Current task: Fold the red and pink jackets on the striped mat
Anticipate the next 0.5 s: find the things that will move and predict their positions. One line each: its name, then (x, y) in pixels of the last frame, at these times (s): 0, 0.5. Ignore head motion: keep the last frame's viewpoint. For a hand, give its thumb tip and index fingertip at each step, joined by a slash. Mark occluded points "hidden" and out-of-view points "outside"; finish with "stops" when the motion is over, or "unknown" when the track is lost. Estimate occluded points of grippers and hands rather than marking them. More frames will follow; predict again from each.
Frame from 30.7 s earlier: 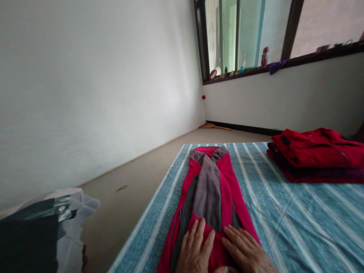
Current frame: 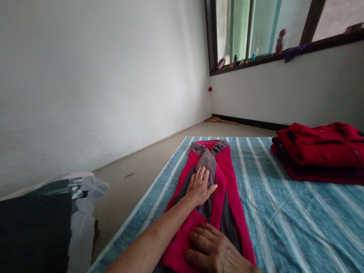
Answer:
left hand: (215, 186)/(208, 171) (219, 171)/(209, 162)

